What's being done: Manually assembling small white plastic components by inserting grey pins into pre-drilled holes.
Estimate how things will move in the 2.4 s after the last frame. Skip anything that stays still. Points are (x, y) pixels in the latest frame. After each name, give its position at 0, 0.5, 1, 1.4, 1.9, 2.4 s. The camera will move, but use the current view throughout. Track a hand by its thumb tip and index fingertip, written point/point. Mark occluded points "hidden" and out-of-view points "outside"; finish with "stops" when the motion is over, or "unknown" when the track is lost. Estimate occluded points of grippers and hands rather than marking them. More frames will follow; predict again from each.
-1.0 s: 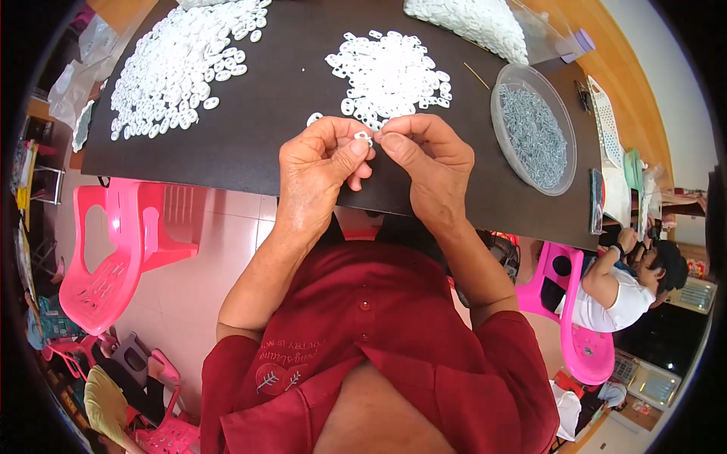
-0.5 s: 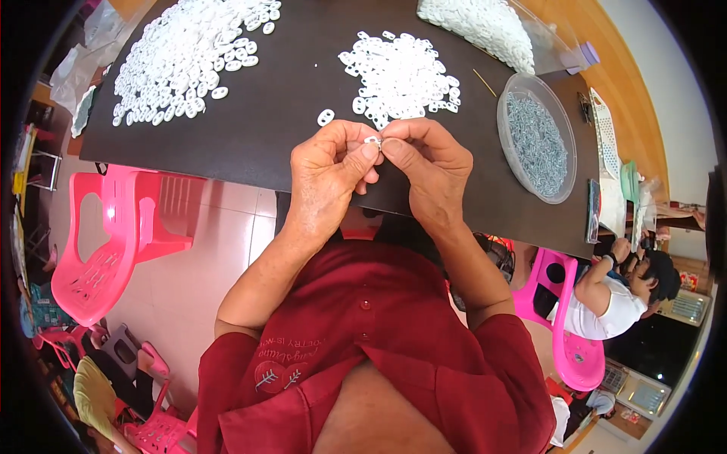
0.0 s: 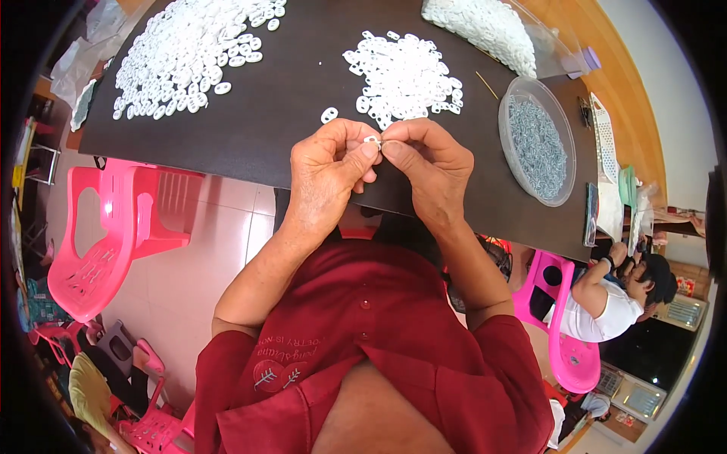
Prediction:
small white plastic piece with holes: (373, 141) (369, 142) (369, 147) (361, 143) (303, 133) (311, 130)
small grey pin: (381, 142) (376, 143) (372, 142) (368, 141) (311, 128) (320, 125)
white oval plastic piece: (329, 115) (329, 115) (329, 115) (329, 115) (328, 116) (346, 123)
left hand: (377, 142)/(379, 141) (373, 145)/(374, 141) (371, 150)/(373, 144) (361, 143)/(365, 138) (302, 134)/(307, 128) (309, 129)/(314, 124)
right hand: (389, 147)/(389, 138) (385, 148)/(386, 140) (383, 148)/(383, 143) (380, 146)/(376, 139) (346, 118)/(333, 107) (352, 125)/(351, 110)

